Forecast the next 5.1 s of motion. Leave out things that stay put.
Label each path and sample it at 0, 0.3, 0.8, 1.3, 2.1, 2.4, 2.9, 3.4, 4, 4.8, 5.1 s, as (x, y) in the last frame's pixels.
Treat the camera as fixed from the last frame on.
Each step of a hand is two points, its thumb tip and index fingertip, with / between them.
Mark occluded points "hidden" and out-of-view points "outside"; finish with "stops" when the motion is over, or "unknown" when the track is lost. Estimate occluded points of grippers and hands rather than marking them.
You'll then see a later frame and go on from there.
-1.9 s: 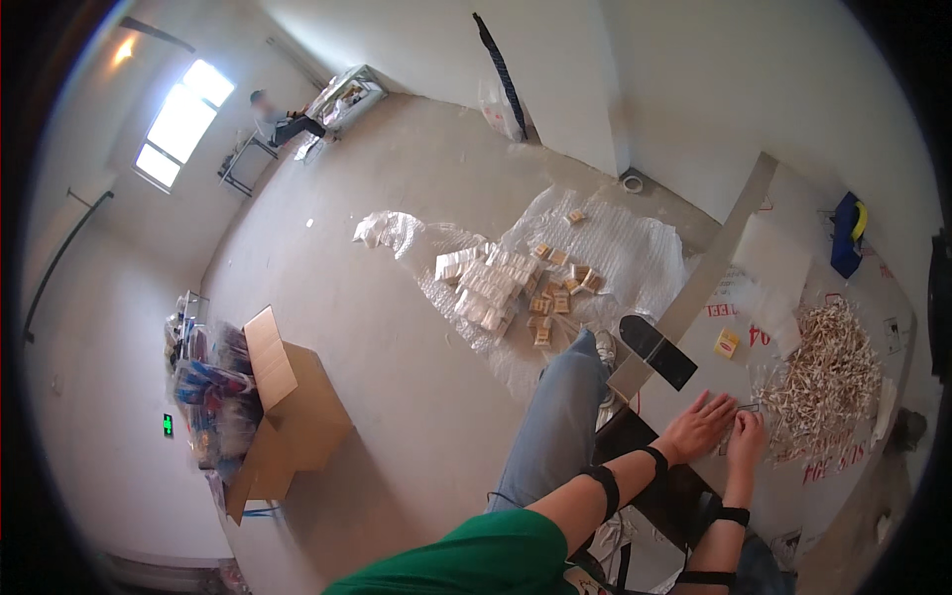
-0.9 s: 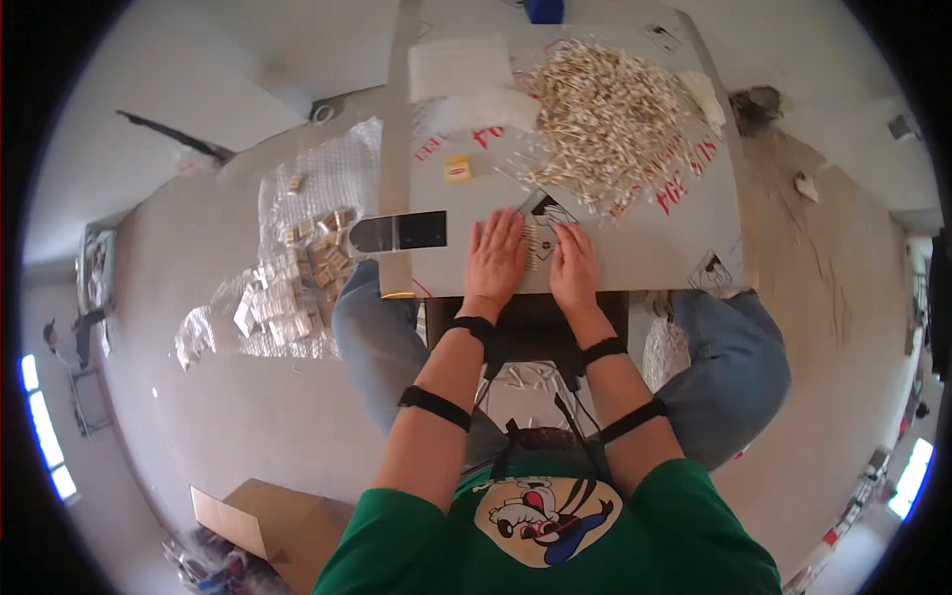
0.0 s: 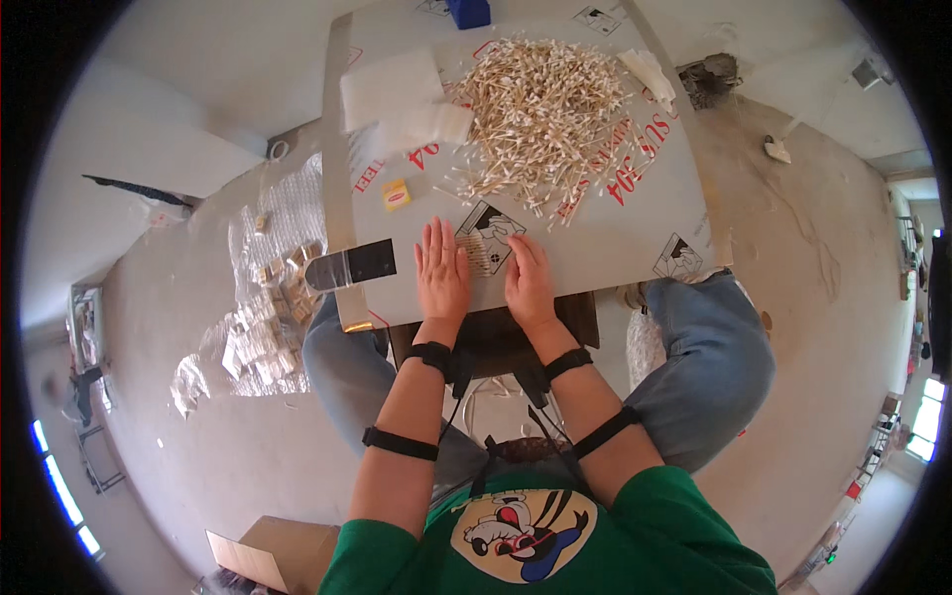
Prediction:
left hand: (461, 250)/(446, 220) (454, 258)/(443, 225) (436, 260)/(418, 230) (448, 266)/(429, 236) (457, 268)/(451, 238) (458, 265)/(449, 235) (429, 263)/(419, 241) (446, 258)/(429, 228) (447, 260)/(429, 232) unknown
right hand: (510, 261)/(511, 239) (470, 276)/(478, 227) (471, 278)/(473, 232) (487, 264)/(492, 226) (481, 230)/(486, 225) (490, 227)/(495, 221) (501, 263)/(491, 261) (541, 242)/(545, 237) (559, 223)/(561, 224) (485, 229)/(482, 227) (489, 244)/(495, 223)

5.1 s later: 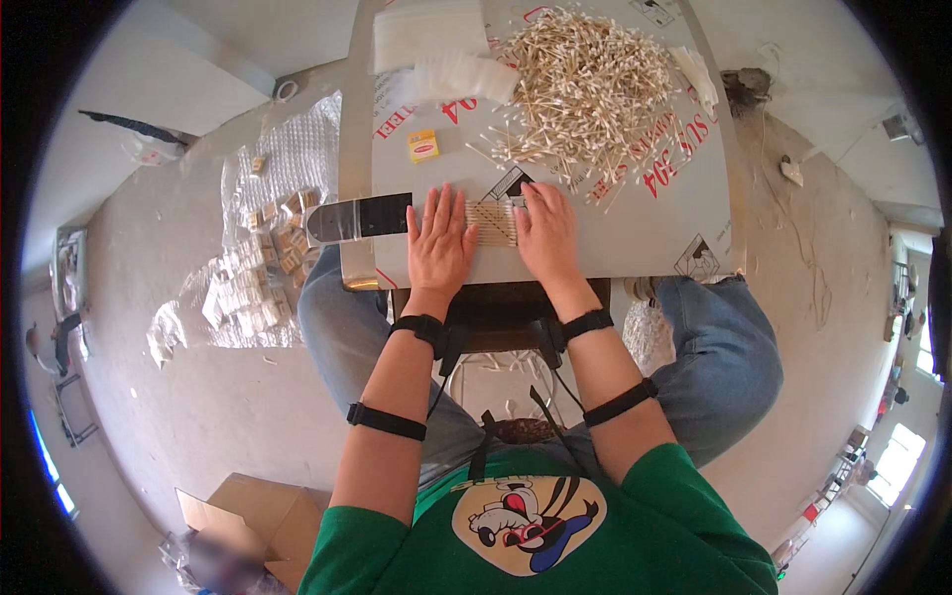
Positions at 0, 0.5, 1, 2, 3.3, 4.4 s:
left hand: (472, 226)/(458, 193) (475, 229)/(457, 192) (475, 231)/(457, 191) (492, 227)/(485, 191) stops
right hand: (515, 213)/(526, 192) (490, 247)/(522, 191) (489, 244)/(518, 189) (529, 243)/(519, 241) (528, 236)/(516, 220) (505, 234)/(508, 196)

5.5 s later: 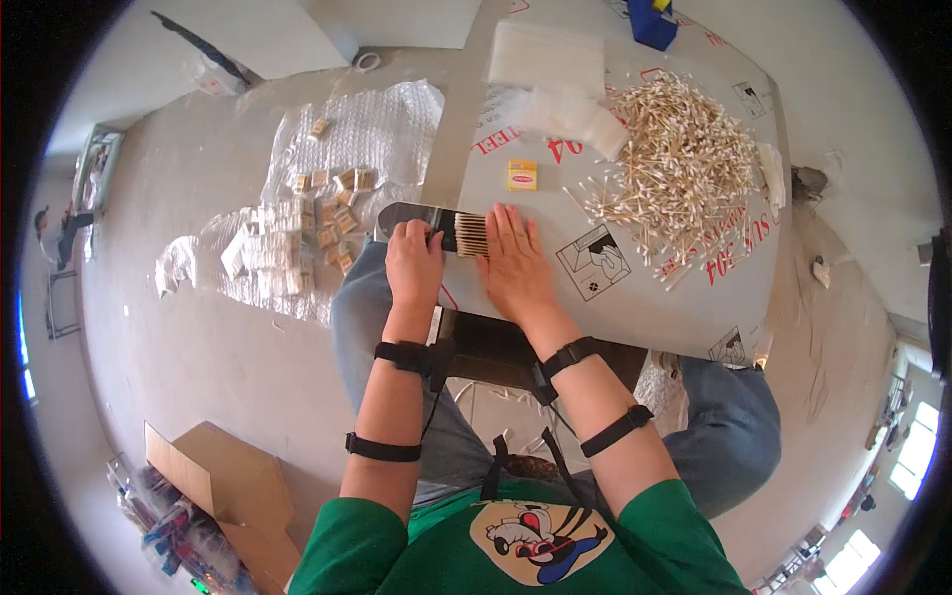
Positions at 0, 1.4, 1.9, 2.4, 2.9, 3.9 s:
aligned row of cotton swabs: (472, 234) (438, 222) (439, 231) (435, 233) (427, 227) (427, 227)
left hand: (437, 235)/(424, 231) (407, 206)/(401, 186) (390, 230)/(399, 186) (390, 237)/(406, 195) (359, 292)/(343, 264) (368, 290)/(362, 271)
right hand: (481, 256)/(494, 213) (426, 237)/(437, 200) (423, 250)/(448, 209) (433, 310)/(441, 278) (515, 316)/(512, 300) (504, 333)/(503, 330)

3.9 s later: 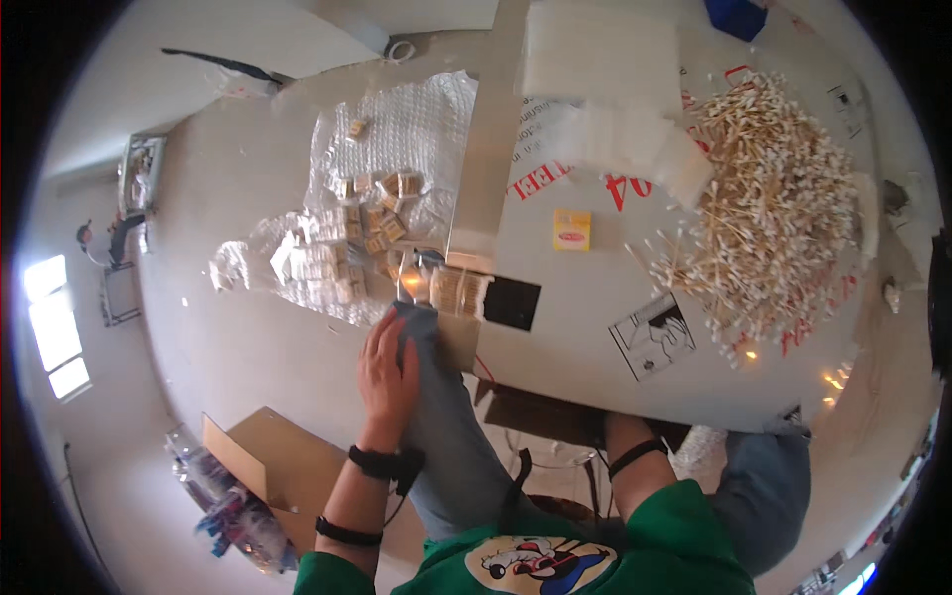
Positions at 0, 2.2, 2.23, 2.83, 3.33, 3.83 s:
small yellow label card: (571, 229) (579, 228) (580, 226) (583, 223) (582, 224) (574, 253)
left hand: (408, 343)/(401, 322) (595, 342)/(597, 309) (596, 342)/(598, 309) (601, 345)/(603, 311) (607, 298)/(600, 254) (605, 285)/(599, 244)
right hand: (561, 368)/(562, 361) (591, 245)/(595, 217) (591, 243)/(593, 216) (590, 234)/(591, 221) (595, 223)/(597, 218) (602, 248)/(600, 239)

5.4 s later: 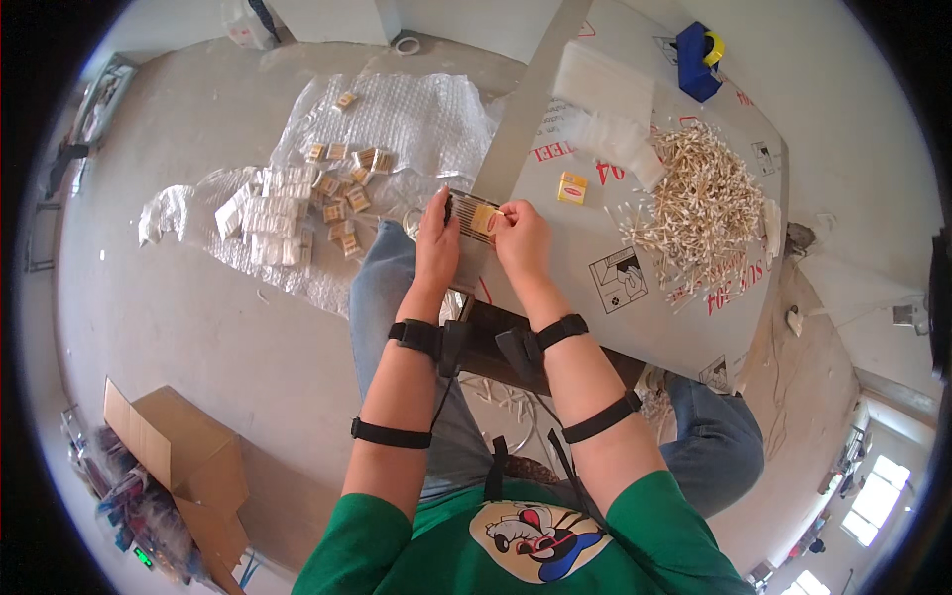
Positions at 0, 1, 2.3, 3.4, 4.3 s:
left hand: (454, 217)/(445, 189) (454, 221)/(446, 188) (457, 223)/(453, 193) (486, 230)/(475, 197) (449, 201)/(461, 186)
right hand: (503, 212)/(504, 210) (504, 219)/(506, 220) (481, 241)/(513, 199) (492, 245)/(513, 208) (470, 245)/(512, 205)

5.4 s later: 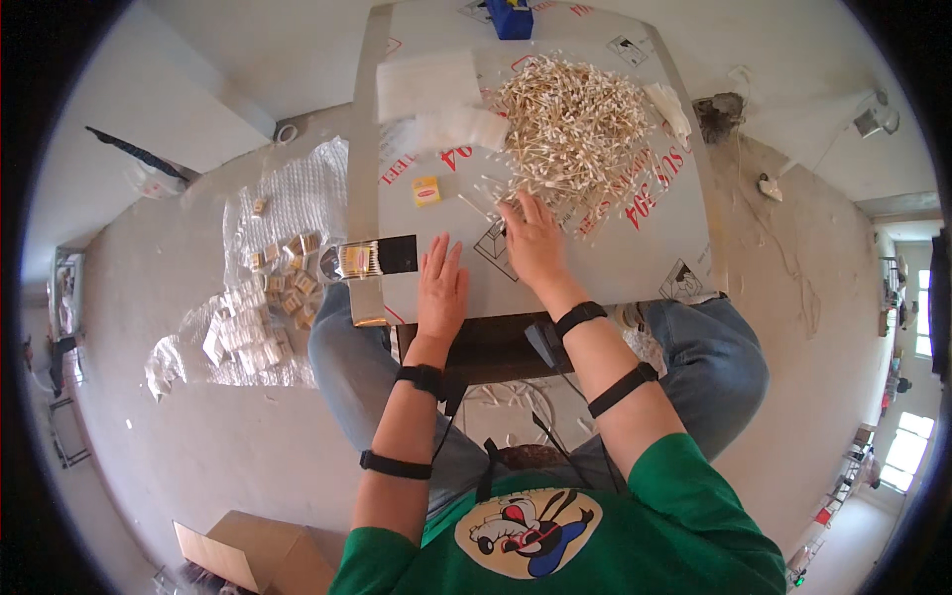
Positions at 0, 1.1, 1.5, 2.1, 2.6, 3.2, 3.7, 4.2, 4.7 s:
small bunch of loose cotton swabs: (507, 201) (488, 248) (495, 253) (498, 254) (494, 259) (488, 265) (490, 266) (486, 265) (494, 263)
left hand: (460, 271)/(457, 245) (462, 265)/(457, 259) (485, 274)/(476, 273) (478, 283)/(477, 277) (479, 293)/(481, 284) (465, 272)/(459, 268) (471, 281)/(470, 275) (476, 278)/(478, 270) (468, 259)/(465, 254)
right hand: (511, 233)/(505, 201) (512, 263)/(513, 251) (514, 267)/(524, 268) (523, 268)/(526, 264) (517, 274)/(516, 266) (507, 285)/(506, 277) (507, 279)/(505, 273) (492, 266)/(507, 261) (524, 242)/(527, 244)

